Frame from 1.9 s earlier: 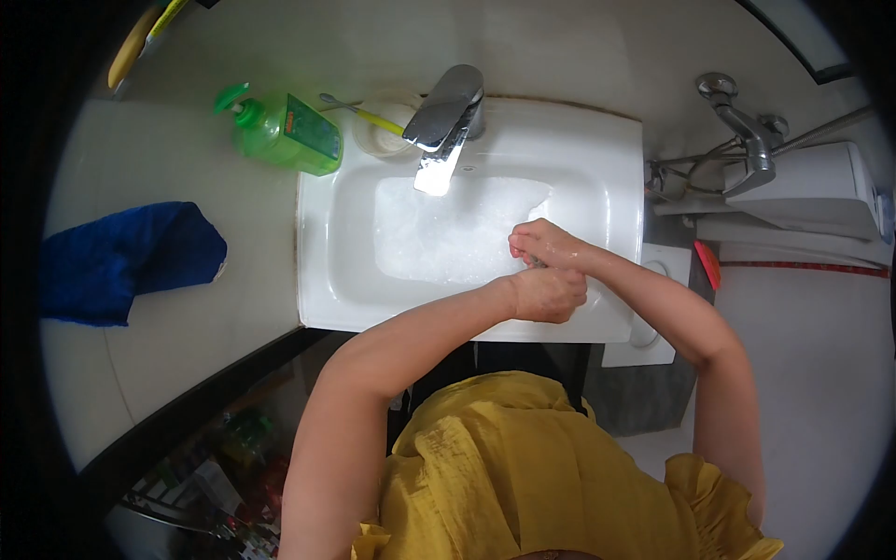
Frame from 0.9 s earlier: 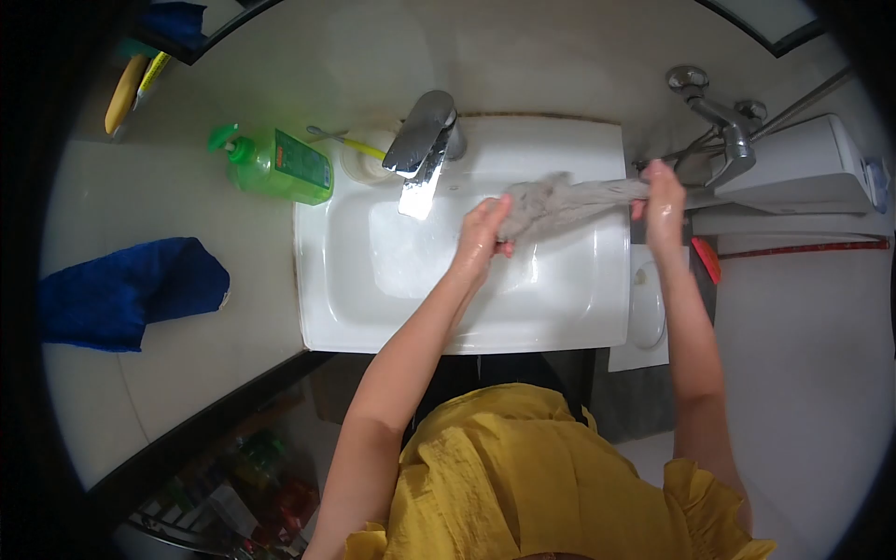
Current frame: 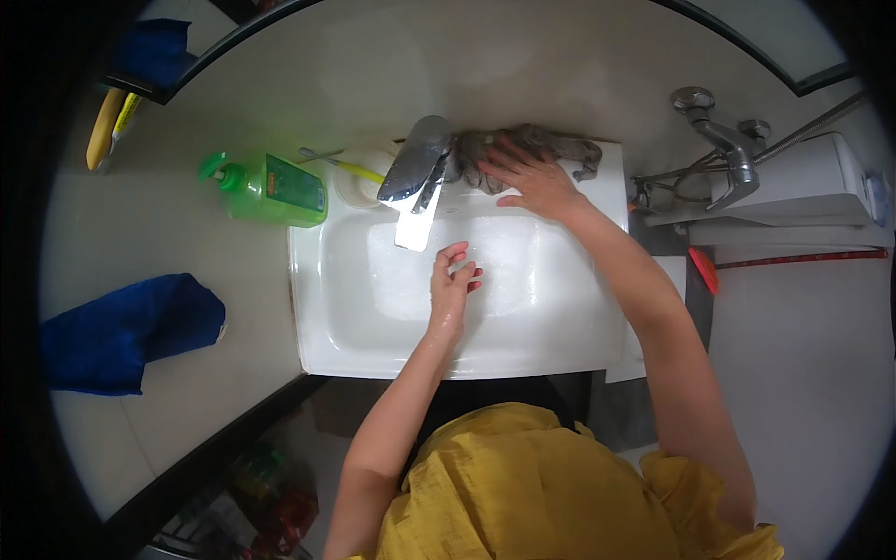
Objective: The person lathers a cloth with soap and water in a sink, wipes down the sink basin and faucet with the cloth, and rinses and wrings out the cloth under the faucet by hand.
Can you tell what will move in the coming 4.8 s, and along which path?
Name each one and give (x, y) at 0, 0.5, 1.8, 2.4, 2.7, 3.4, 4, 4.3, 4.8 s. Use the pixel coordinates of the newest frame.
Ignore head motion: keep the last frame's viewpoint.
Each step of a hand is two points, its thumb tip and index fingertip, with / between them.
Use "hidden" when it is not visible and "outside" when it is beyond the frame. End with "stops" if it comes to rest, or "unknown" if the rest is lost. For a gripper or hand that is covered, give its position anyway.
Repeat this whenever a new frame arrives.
gray cloth: (529, 151) (602, 223) (328, 336) (325, 333) (310, 300) (321, 242) (333, 192) (338, 204) (324, 250)
green soap pump bottle: (273, 190) (273, 190) (273, 190) (273, 190) (273, 190) (253, 203) (233, 204) (249, 198) (267, 192)
left hand: (472, 262)/(466, 244) (447, 300)/(449, 287) (315, 380)/(300, 353) (338, 356)/(313, 337) (333, 318)/(302, 298) (325, 263)/(299, 237) (341, 209)/(332, 183) (345, 237)/(342, 215) (325, 269)/(323, 246)
right hand: (500, 202)/(484, 161) (590, 267)/(599, 227) (326, 369)/(308, 337) (374, 371)/(354, 354) (342, 344)/(342, 339) (209, 229)/(209, 201) (190, 223)/(193, 189) (207, 212)/(213, 185) (321, 254)/(330, 235)

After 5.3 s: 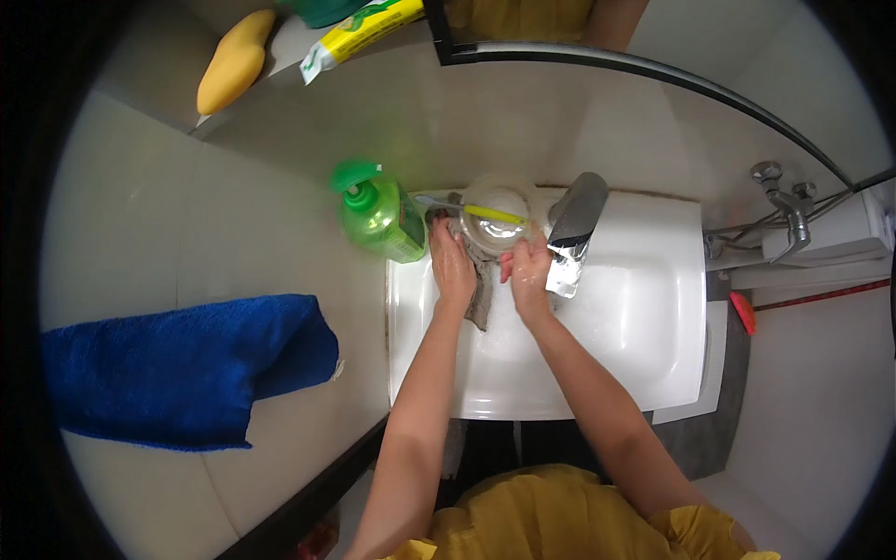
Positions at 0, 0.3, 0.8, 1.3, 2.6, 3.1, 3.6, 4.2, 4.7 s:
gray cloth: (473, 273) (478, 285) (508, 266) (517, 296) (594, 241) (581, 250) (623, 253) (574, 233) (628, 244)
clear plastic cup: (498, 217) (486, 205) (477, 217) (487, 221) stops
yellow toothbrush: (473, 210) (459, 194) (457, 209) stops
left hand: (460, 238)/(451, 217) (515, 243)/(505, 222) (535, 269)/(533, 248) (535, 290)/(533, 273) (570, 341)/(564, 318) (556, 340)/(552, 318) (567, 328)/(564, 309) (575, 270)/(565, 229) (551, 269)/(563, 235)
right hand: (516, 241)/(515, 231) (505, 228)/(502, 225) (493, 235)/(497, 234) (520, 302)/(518, 282) (592, 266)/(588, 245) (594, 260)/(591, 246) (637, 252)/(630, 240) (578, 241)/(585, 231) (643, 236)/(655, 231)

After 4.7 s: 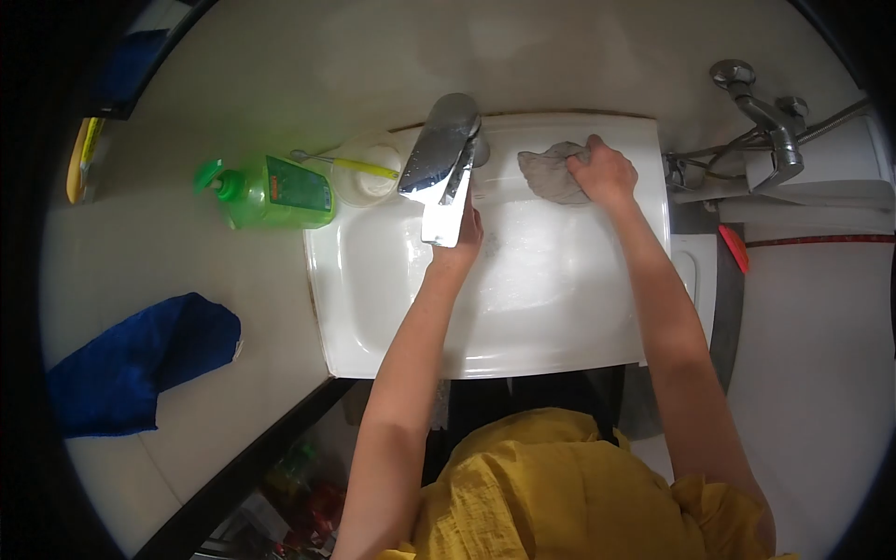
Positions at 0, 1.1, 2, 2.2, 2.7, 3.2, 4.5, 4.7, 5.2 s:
gray cloth: (557, 172) (530, 171) (492, 198) (503, 195) (511, 177) (477, 193) (503, 165) (507, 170) (508, 150)
left hand: (463, 211)/(468, 171) (511, 207)/(513, 179) (475, 204)/(472, 174) (498, 207)/(489, 174) (506, 188)/(507, 160) (456, 187)/(454, 157) (426, 171)/(439, 161) (418, 155)/(414, 141) (452, 182)/(451, 176)
right hand: (575, 161)/(592, 154) (536, 175)/(556, 164) (497, 246)/(496, 213) (512, 249)/(516, 215) (508, 238)/(517, 211) (481, 235)/(486, 201) (491, 119)/(472, 110) (485, 110)/(475, 106) (536, 170)/(538, 156)

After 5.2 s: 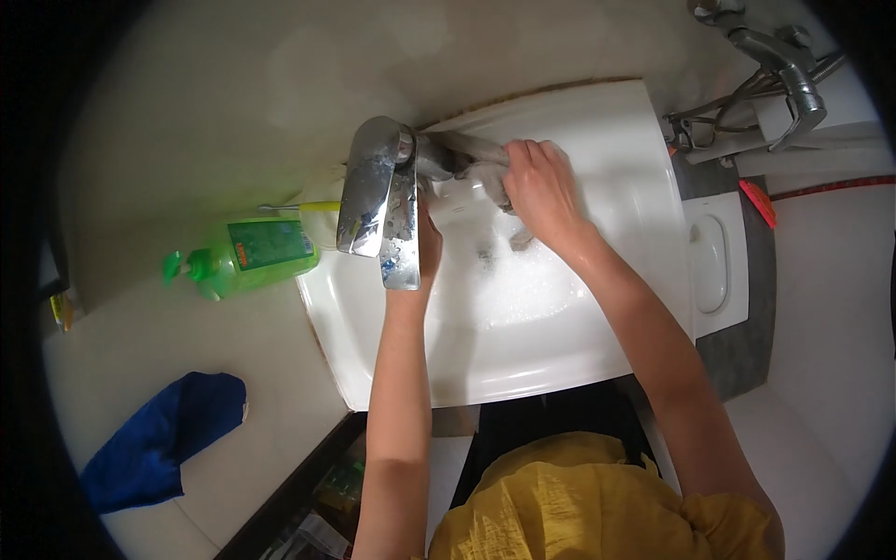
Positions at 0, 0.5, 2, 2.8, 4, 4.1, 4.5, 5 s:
gray cloth: (473, 154) (467, 171) (456, 243) (474, 163) (465, 167) (433, 180) (437, 163) (433, 161)
left hand: (421, 203)/(418, 197) (462, 262)/(455, 252) (469, 324)/(480, 290) (441, 281)/(446, 247) (378, 227)/(382, 202) (370, 232)/(380, 201) (395, 207)/(396, 188) (380, 207)/(389, 188)
right hand: (509, 171)/(509, 153) (509, 202)/(510, 176) (492, 173)/(476, 159) (553, 219)/(521, 187) (513, 218)/(482, 162) (474, 184)/(444, 127) (445, 181)/(436, 131) (427, 174)/(419, 133)

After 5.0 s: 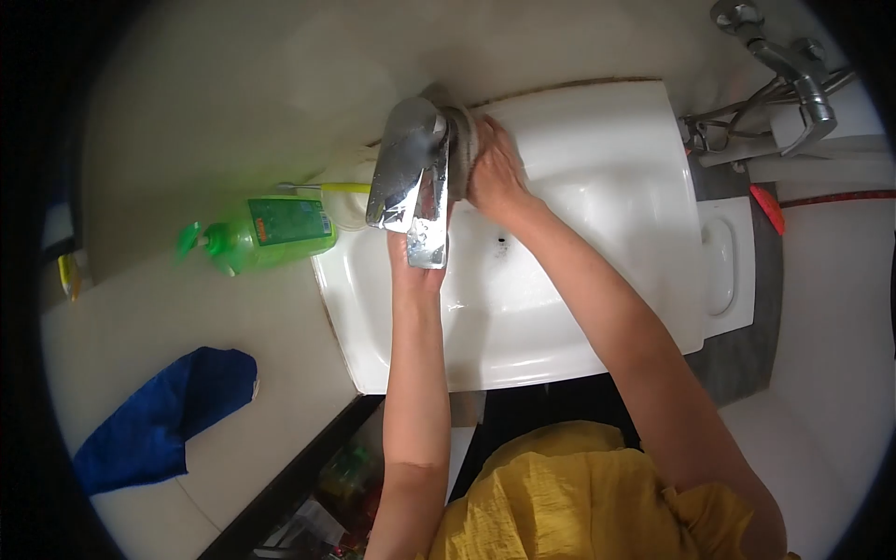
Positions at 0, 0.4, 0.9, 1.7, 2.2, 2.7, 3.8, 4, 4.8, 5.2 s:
gray cloth: (459, 147) (465, 153) (370, 94) (375, 109) (474, 177) (539, 199) (559, 183) (596, 167) (609, 175) (607, 175)
left hand: (405, 188)/(414, 171) (402, 213)/(418, 188) (387, 208)/(411, 176) (378, 212)/(406, 178) (466, 242)/(470, 226) (500, 248)/(482, 214) (498, 269)/(487, 247) (510, 271)/(505, 249) (460, 215)/(458, 172) (454, 216)/(460, 172)
right hand: (452, 159)/(448, 118) (487, 174)/(465, 162) (378, 115)/(380, 93) (389, 92)/(382, 87) (500, 190)/(487, 172) (610, 284)/(608, 278) (545, 199)/(542, 169) (575, 165)/(586, 130) (598, 157)/(619, 130) (596, 157)/(617, 130)

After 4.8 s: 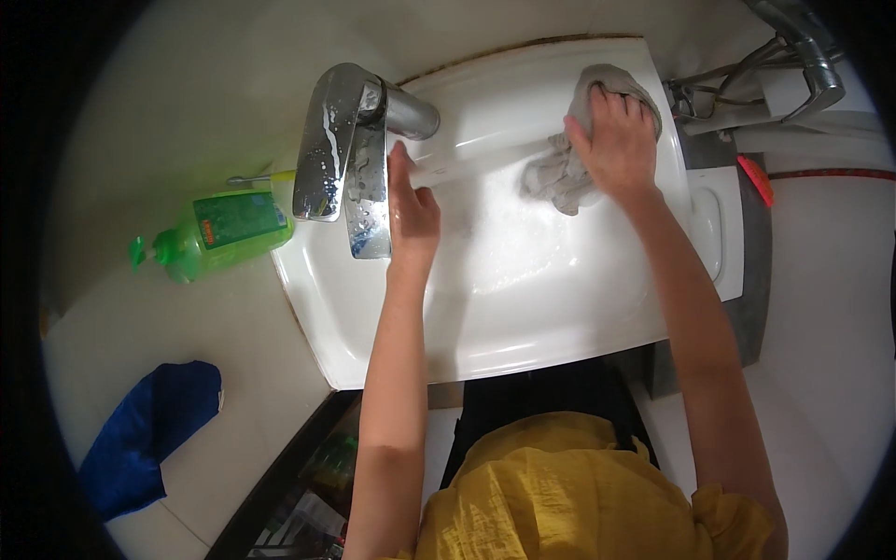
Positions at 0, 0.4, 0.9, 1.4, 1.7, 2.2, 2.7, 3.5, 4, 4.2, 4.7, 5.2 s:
gray cloth: (585, 140) (584, 140) (583, 138) (583, 136) (480, 125) (478, 175) (557, 156) (427, 281) (465, 263) (437, 277) (433, 250) (401, 289)
chrome faucet handle: (329, 141) (329, 141) (329, 141) (329, 141) (329, 141) (329, 141) (329, 141) (329, 141) (345, 120) (370, 102) stops
left hand: (418, 193)/(412, 146) (412, 195)/(414, 146) (421, 192)/(436, 143) (411, 195)/(433, 152) (426, 203)/(431, 169) (450, 215)/(428, 207) (487, 223)/(480, 227) (354, 292)/(373, 311) (227, 240)/(252, 230) (281, 240)/(302, 234) (391, 252)/(415, 235) (370, 277)/(385, 278)
right hand: (572, 121)/(596, 90) (570, 120)/(594, 90) (570, 121)/(595, 89) (567, 118)/(590, 89) (451, 162)/(461, 128) (411, 206)/(408, 199) (584, 168)/(560, 155) (436, 312)/(427, 298) (494, 260)/(488, 248) (443, 244)/(444, 243) (375, 307)/(382, 293) (465, 231)/(465, 221)

